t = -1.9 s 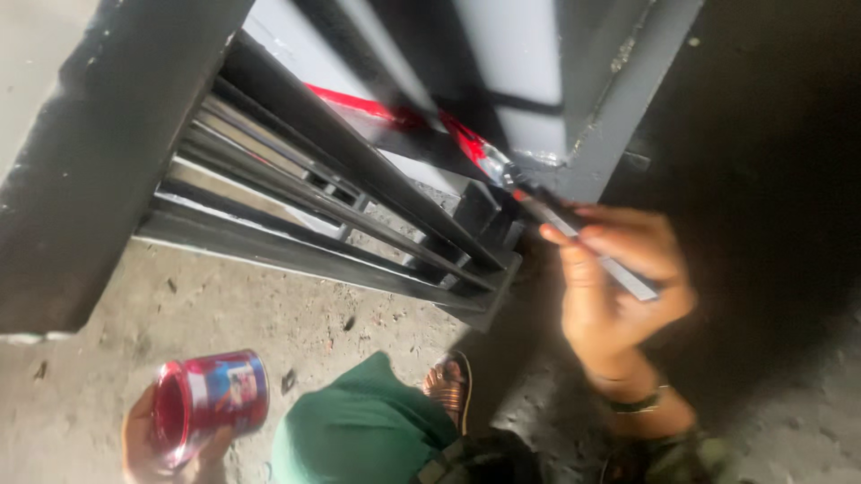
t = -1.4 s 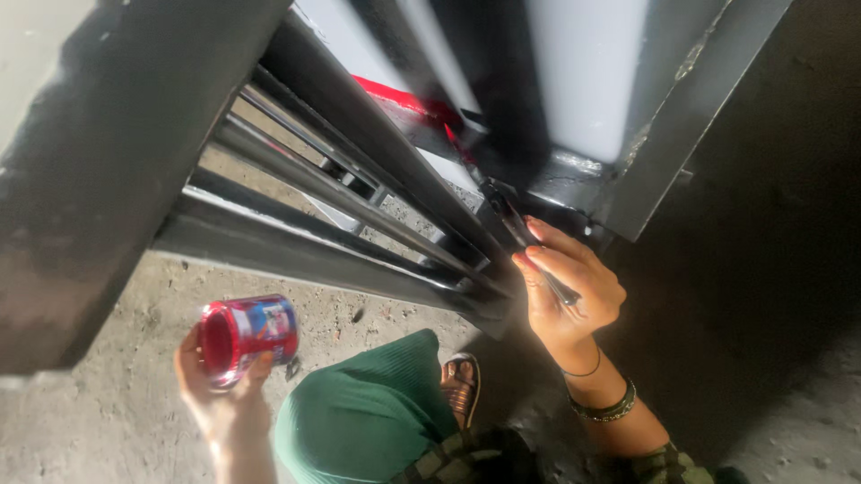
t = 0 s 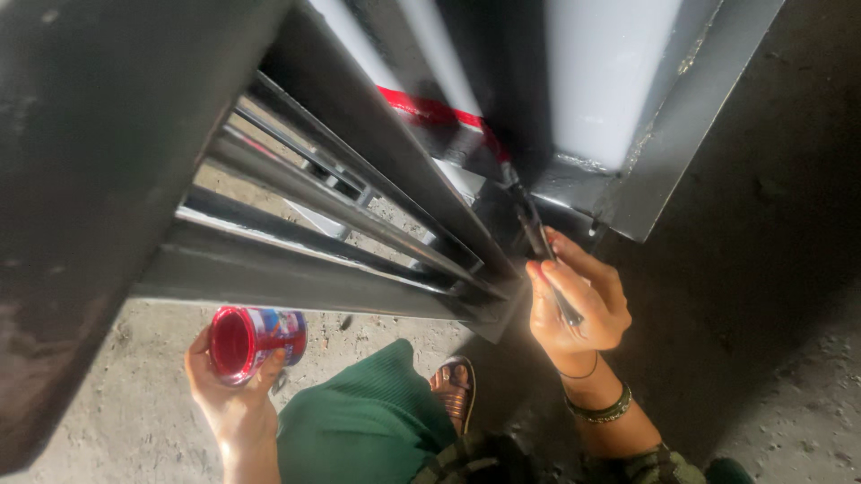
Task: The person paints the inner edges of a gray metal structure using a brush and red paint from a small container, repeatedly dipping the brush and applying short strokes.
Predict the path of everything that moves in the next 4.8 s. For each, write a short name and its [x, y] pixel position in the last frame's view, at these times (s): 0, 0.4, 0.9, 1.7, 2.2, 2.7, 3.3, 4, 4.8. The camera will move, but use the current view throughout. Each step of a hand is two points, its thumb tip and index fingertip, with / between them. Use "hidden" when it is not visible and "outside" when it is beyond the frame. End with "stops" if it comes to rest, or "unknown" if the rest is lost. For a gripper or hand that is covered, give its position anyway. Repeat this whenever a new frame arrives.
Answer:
paintbrush with black handle: [526, 215] [491, 192] [522, 188] [507, 185] [491, 171] [500, 169] [533, 181] [514, 169] [531, 171]
small can of red paint: [256, 342] [253, 351] [259, 338] [267, 338] [261, 364] [269, 359] [277, 336] [276, 337] [486, 388]
left hand: [284, 355]/[218, 324] [281, 361]/[217, 333] [287, 350]/[222, 319] [294, 357]/[226, 322] [291, 374]/[226, 342] [300, 368]/[234, 334] [307, 355]/[237, 318] [307, 357]/[236, 320] [508, 452]/[474, 315]
right hand: [526, 256]/[548, 258] [501, 225]/[522, 220] [523, 220]/[548, 218] [517, 220]/[534, 211] [507, 195]/[516, 188] [514, 195]/[529, 186] [537, 205]/[556, 198] [524, 194]/[540, 186] [548, 191]/[559, 189]

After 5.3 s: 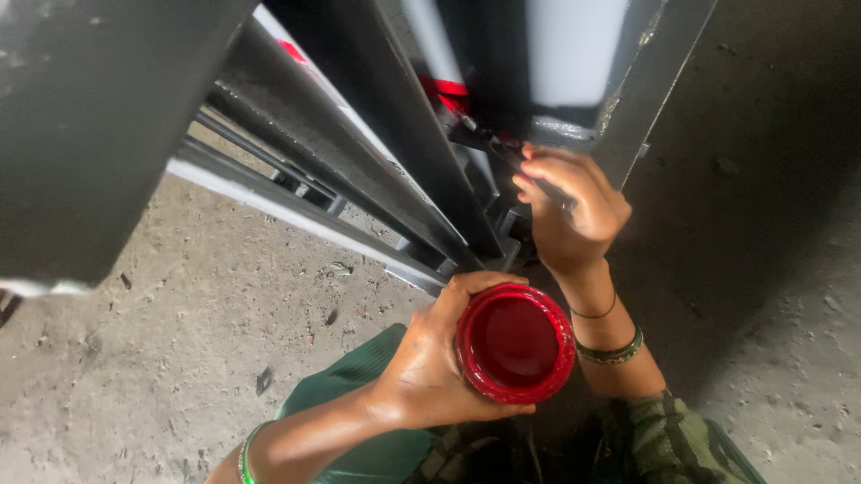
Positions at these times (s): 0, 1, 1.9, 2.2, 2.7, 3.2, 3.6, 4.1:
paintbrush with black handle: [509, 152] [541, 164] [535, 175] [558, 166] [574, 170] [591, 183] [609, 184] [787, 306]
small can of red paint: [514, 344] [515, 350] [506, 350] [499, 351] [492, 345] [491, 354] [490, 357] [481, 349]
left hand: [534, 408]/[507, 278] [533, 410]/[507, 283] [523, 406]/[497, 286] [519, 405]/[491, 282] [515, 402]/[482, 281] [512, 411]/[481, 291] [511, 415]/[475, 295] [510, 384]/[448, 293]
right hand: [517, 169]/[528, 161] [550, 186]/[570, 185] [553, 208]/[582, 202] [569, 195]/[592, 196] [585, 206]/[622, 196] [616, 230]/[653, 222] [650, 223]/[682, 221] [834, 310]/[858, 290]

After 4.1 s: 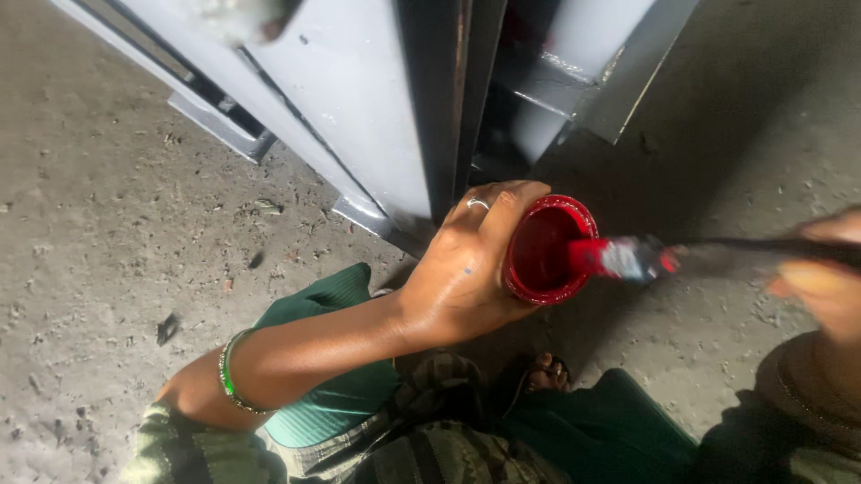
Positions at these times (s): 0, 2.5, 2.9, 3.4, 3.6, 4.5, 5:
paintbrush with black handle: [727, 258] hidden [655, 137] [607, 100] [611, 99] [581, 114] [607, 109]
small can of red paint: [549, 250] [519, 279] [522, 313] [518, 295] stops
left hand: [554, 291]/[545, 185] [527, 338]/[517, 211] [519, 372]/[527, 243] [518, 354]/[519, 225] [521, 345]/[520, 217] stops

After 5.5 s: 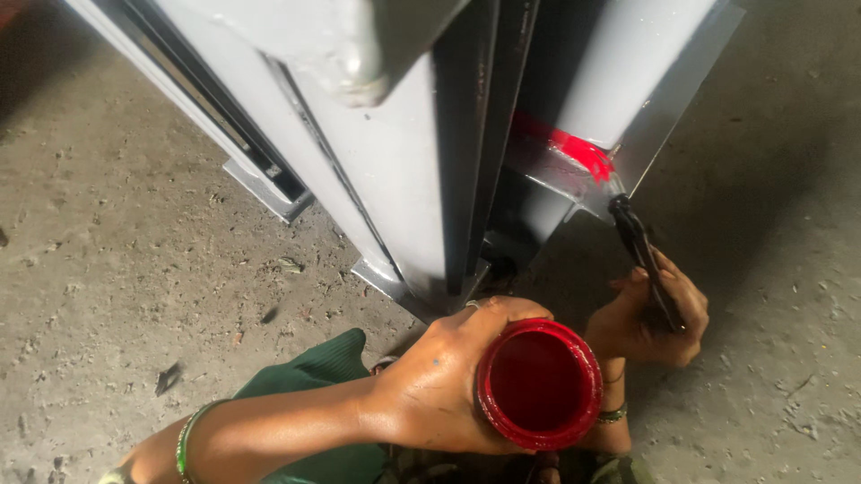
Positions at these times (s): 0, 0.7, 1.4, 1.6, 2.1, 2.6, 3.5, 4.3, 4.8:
paintbrush with black handle: [631, 231] [602, 192] [613, 205] [626, 214] [613, 203] [637, 218] [604, 203] [609, 201] [680, 242]
left hand: [537, 447]/[540, 322] [534, 454]/[536, 319] [544, 447]/[541, 318] [543, 450]/[547, 323] [549, 457]/[551, 327] [552, 453]/[554, 322] [550, 450]/[546, 322] [552, 461]/[550, 326] [557, 460]/[553, 327]
right hand: [644, 272]/[666, 275] [622, 202]/[632, 202] [634, 224]/[652, 235] [646, 239]/[665, 250] [647, 220]/[662, 223] [669, 255]/[684, 255] [644, 240]/[657, 247] [642, 221]/[648, 228] [718, 277]/[738, 284]

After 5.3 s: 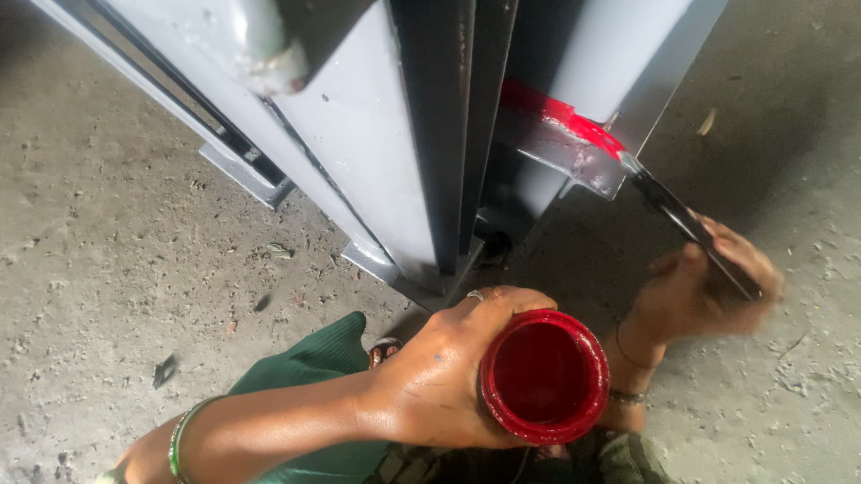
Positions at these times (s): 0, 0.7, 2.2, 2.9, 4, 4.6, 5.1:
paintbrush with black handle: [667, 204] [644, 214] [669, 233] [626, 241] [680, 251] [623, 209] [668, 236]
right hand: [703, 245]/[729, 241] [690, 263]/[715, 267] [691, 281]/[714, 287] [648, 296]/[667, 305] [728, 273]/[767, 290] [650, 250]/[670, 242] [683, 280]/[704, 273]

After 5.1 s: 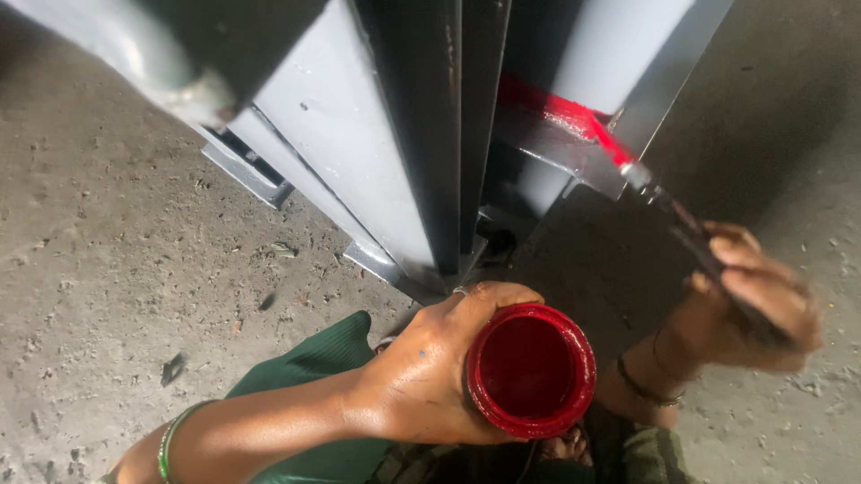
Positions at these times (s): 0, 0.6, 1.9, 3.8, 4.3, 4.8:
paintbrush with black handle: [681, 218] [648, 202] [640, 186] [827, 345] outside hidden
small can of red paint: [530, 371] [537, 370] [534, 368] [481, 418] [581, 434] [713, 454]
left hand: [535, 433]/[530, 301] [541, 431]/[538, 296] [541, 434]/[535, 307] [508, 454]/[483, 340] unknown
right hand: [697, 265]/[719, 257] [674, 252]/[694, 252] [672, 224]/[702, 211] outside outside unknown

